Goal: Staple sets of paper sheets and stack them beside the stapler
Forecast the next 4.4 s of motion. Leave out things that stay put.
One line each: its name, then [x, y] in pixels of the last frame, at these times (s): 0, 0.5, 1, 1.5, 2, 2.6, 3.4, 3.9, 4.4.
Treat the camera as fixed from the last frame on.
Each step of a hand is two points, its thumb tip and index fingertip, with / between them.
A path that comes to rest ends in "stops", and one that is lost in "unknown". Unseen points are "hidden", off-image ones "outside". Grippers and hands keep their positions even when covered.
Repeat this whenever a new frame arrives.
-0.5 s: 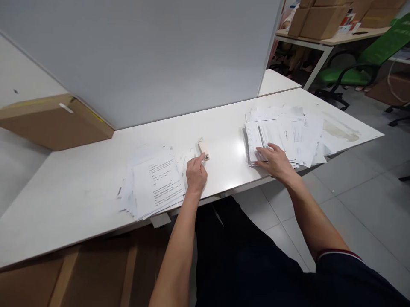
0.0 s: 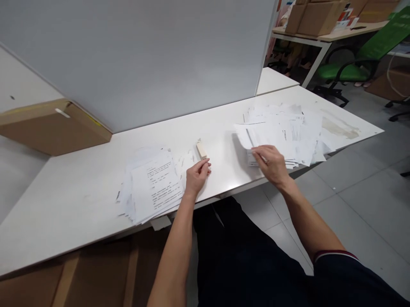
paper set with dense printed text: [258, 138] [220, 171] [220, 170] [221, 162] [213, 168] [211, 150] [223, 161] [234, 184] [226, 174]
left hand: [205, 164]/[208, 159] [207, 164]/[209, 162] [205, 163]/[207, 160] [200, 161]/[204, 161] [202, 161]/[203, 160] [189, 157]/[189, 150] [155, 183]/[161, 175] unknown
right hand: [253, 155]/[246, 155] [228, 181]/[224, 176] [254, 157]/[251, 157] [217, 183]/[215, 184] [205, 198]/[203, 196] [234, 147]/[233, 146] [237, 153]/[234, 152] [240, 173]/[236, 171] [235, 165]/[234, 164]

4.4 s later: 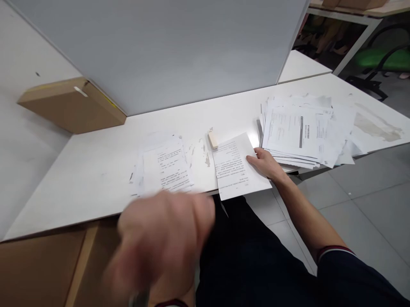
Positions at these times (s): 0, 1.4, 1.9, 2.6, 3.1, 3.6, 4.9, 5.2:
paper set with dense printed text: [238, 166] [246, 171] [162, 170] stops
paper set with dark header bar: [293, 132] [293, 132] [293, 132] [293, 132] [294, 129] [274, 132] [224, 136] [226, 147]
right hand: [248, 158]/[247, 157] [257, 156]/[252, 151] [172, 155]/[168, 152] [265, 146]/[264, 137] [275, 146]/[270, 149] [273, 149]/[270, 149] [249, 143]/[248, 142] [245, 149]/[241, 143]

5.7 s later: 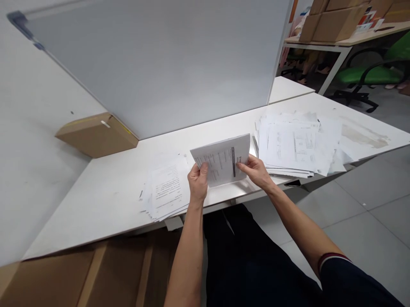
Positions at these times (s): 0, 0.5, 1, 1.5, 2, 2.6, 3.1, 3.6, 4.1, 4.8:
paper set with dark header bar: [222, 162] [225, 158] [225, 170] [244, 186] [241, 180] [242, 180] [187, 184] [169, 184] stops
paper set with table and blank back: [290, 146] [290, 146] [290, 146] [290, 146] [290, 146] [290, 146] [290, 146] [290, 146] [287, 142] [238, 160]
left hand: [205, 164]/[207, 160] [205, 166]/[203, 161] [202, 174]/[201, 169] [202, 170]/[200, 162] [209, 169]/[213, 157] [210, 172]/[218, 161] unknown
right hand: [238, 163]/[236, 158] [246, 158]/[243, 156] [251, 171]/[246, 174] [249, 179]/[248, 175] [250, 176]/[249, 172] [251, 176]/[250, 172] [195, 169]/[193, 162] [194, 176]/[194, 170] [269, 164]/[270, 155] [246, 184]/[239, 182]

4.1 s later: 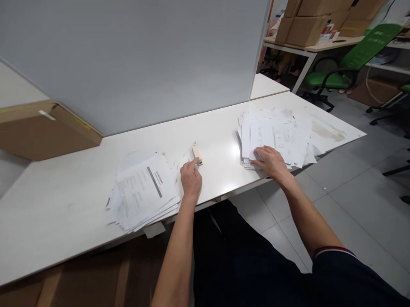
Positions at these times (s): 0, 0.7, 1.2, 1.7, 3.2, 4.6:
paper set with table and blank back: [269, 138] [223, 157] [212, 167] [212, 173] [210, 170] [209, 168]
left hand: [193, 170]/[199, 158] [197, 162]/[207, 163] [195, 164]/[197, 161] [189, 162]/[195, 160] [188, 162]/[193, 160] [196, 177]/[191, 166]
right hand: [253, 160]/[253, 151] [232, 182]/[225, 180] [231, 159]/[234, 152] [232, 160]/[232, 169] [226, 156]/[229, 163] [234, 160]/[226, 164]

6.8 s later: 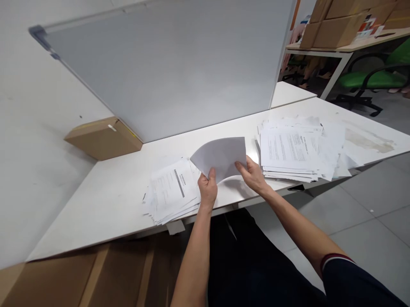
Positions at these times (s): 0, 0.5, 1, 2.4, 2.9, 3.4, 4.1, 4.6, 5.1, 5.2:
paper set with table and blank back: [221, 157] [244, 196] [243, 185] [169, 190] stops
paper set with text and blank back: [287, 148] [287, 148] [287, 148] [287, 148] [287, 148] [282, 143] [227, 178] stops
left hand: [214, 168]/[213, 164] [206, 169]/[207, 163] [209, 176]/[217, 164] [211, 177]/[218, 165] [211, 176]/[215, 162] [214, 175]/[218, 165] [217, 172]/[220, 171] [213, 172]/[216, 169] [210, 170]/[213, 169] [209, 170]/[213, 169]
right hand: [237, 163]/[234, 159] [252, 189]/[250, 189] [251, 182]/[249, 182] [174, 182]/[177, 178] [263, 163]/[264, 152] [272, 157]/[267, 157] [229, 209]/[228, 206] [247, 170]/[245, 174] [316, 150]/[309, 154] [289, 151]/[286, 156]

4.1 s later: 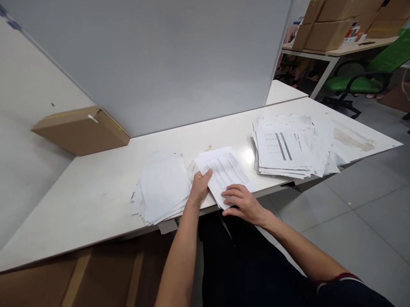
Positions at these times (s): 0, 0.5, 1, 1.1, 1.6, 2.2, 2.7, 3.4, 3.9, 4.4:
paper set with text and blank back: [224, 175] [226, 175] [223, 174] [223, 174] [220, 173] [222, 165] [219, 157] [221, 164] [222, 163] [241, 188]
left hand: [213, 169]/[216, 168] [210, 169]/[212, 166] [206, 167]/[209, 166] [206, 166]/[209, 166] [203, 166]/[209, 166] [204, 163]/[206, 159] [204, 165]/[205, 162] [209, 172]/[195, 160] [207, 170]/[205, 169] [204, 170]/[207, 162]
right hand: [226, 207]/[225, 204] [245, 166]/[242, 171] [316, 146]/[308, 151] [289, 148]/[285, 153] [236, 161]/[235, 163] [237, 158]/[235, 158] [236, 157]/[232, 153] [241, 155]/[235, 160] [242, 158]/[243, 162] [248, 184]/[246, 184]

